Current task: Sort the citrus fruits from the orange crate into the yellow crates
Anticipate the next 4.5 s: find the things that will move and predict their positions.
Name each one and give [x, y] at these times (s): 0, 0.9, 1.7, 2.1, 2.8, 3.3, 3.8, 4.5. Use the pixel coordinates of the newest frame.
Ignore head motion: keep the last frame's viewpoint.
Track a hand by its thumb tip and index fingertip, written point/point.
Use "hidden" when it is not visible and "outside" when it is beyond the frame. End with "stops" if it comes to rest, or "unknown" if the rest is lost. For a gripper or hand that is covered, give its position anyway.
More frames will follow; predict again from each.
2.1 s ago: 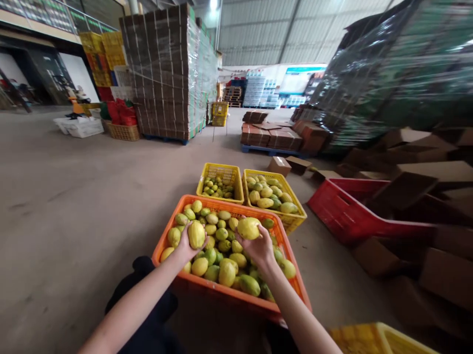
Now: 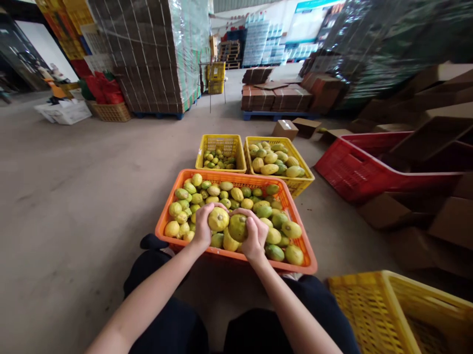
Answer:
yellow oval citrus fruit: [218, 219] [218, 223] [209, 211] [209, 211] [214, 210] stops
yellow-green citrus fruit: [239, 227] [228, 210] [232, 216] [231, 217] [244, 219] [241, 219] [243, 219] [245, 220]
left hand: [213, 204]/[217, 208] [215, 208]/[218, 209] [204, 195]/[209, 204] [205, 196]/[211, 205] [207, 197]/[218, 201] [206, 193]/[212, 197] [207, 194]/[213, 196] [210, 197]/[215, 197]
right hand: [249, 214]/[231, 218] [207, 235]/[213, 212] [221, 222]/[231, 205] [220, 224]/[230, 206] [247, 210]/[244, 212] [245, 207]/[239, 211] [245, 206]/[240, 208] [246, 205]/[242, 209]

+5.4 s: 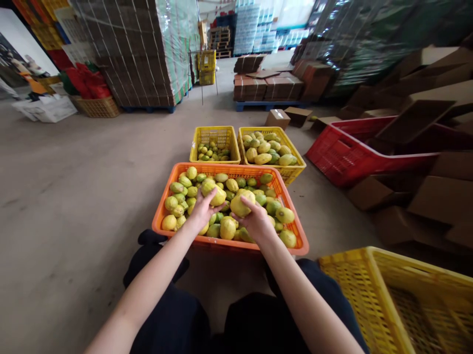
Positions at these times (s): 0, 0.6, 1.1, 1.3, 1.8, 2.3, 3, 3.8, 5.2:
yellow oval citrus fruit: [211, 196] [213, 192] [212, 191] [214, 194] [211, 198] [216, 201] [215, 216] [215, 197] [223, 199]
yellow-green citrus fruit: [242, 204] [241, 199] [240, 198] [238, 198] [244, 206] [241, 211] [251, 222] [247, 203] [249, 205]
right hand: [238, 197]/[243, 195] [230, 204]/[247, 193] [229, 204]/[244, 192] [237, 199]/[240, 193] [248, 191]/[239, 197] [246, 191]/[236, 198] [257, 197]/[241, 211] [253, 193]/[245, 191] [254, 197]/[249, 188]

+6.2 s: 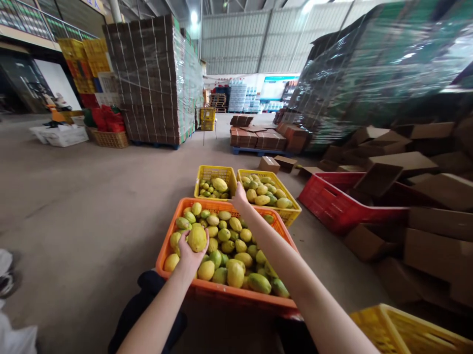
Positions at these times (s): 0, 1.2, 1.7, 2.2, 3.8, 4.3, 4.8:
yellow oval citrus fruit: [197, 238] hidden hidden [279, 196] stops
wrinkled yellow citrus fruit: hidden hidden hidden hidden [304, 252] [292, 259] [294, 257]
left hand: [191, 228]/[193, 223] [237, 259]/[243, 252] unknown

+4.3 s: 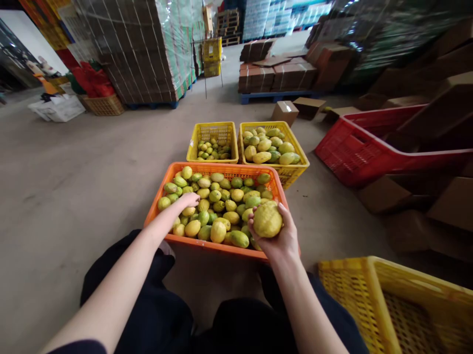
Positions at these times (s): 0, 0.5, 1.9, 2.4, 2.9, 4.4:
wrinkled yellow citrus fruit: [268, 219] [272, 216] [261, 215] [226, 218] [218, 222] [217, 222]
green citrus fruit: hidden hidden [205, 200] [198, 211] [193, 219] [196, 215]
right hand: [276, 201]/[266, 203] [279, 199]/[269, 201] [267, 198]/[261, 201] [228, 198]/[227, 199] [225, 208]/[217, 209] [222, 203]/[217, 206]

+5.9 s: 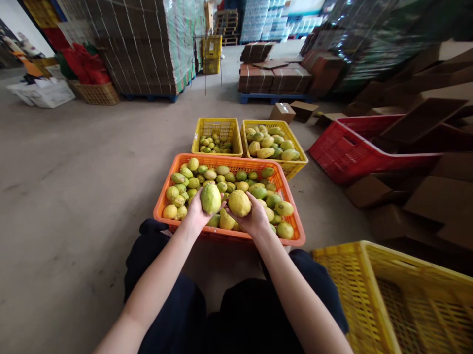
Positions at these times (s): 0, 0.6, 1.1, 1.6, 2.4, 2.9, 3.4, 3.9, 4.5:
wrinkled yellow citrus fruit: [239, 204] [239, 200] [247, 189] [246, 189] [243, 198] [247, 202] [243, 198] [244, 196] [249, 191]
green citrus fruit: [211, 199] [213, 195] [217, 187] [220, 187] [214, 193] [208, 194] [211, 193] [214, 190] [213, 188]
left hand: [203, 186]/[210, 183] [206, 186]/[215, 185] [230, 198]/[213, 177] [226, 195]/[215, 177] [204, 175]/[216, 175] [201, 179]/[216, 181] [203, 182]/[215, 178] [207, 183]/[216, 182] [226, 194]/[209, 179]
right hand: [243, 193]/[237, 190] [243, 193]/[236, 192] [234, 199]/[256, 180] [238, 200]/[253, 179] [250, 186]/[244, 185] [252, 187]/[246, 188] [248, 188]/[243, 185] [247, 185]/[242, 187] [238, 196]/[257, 183]

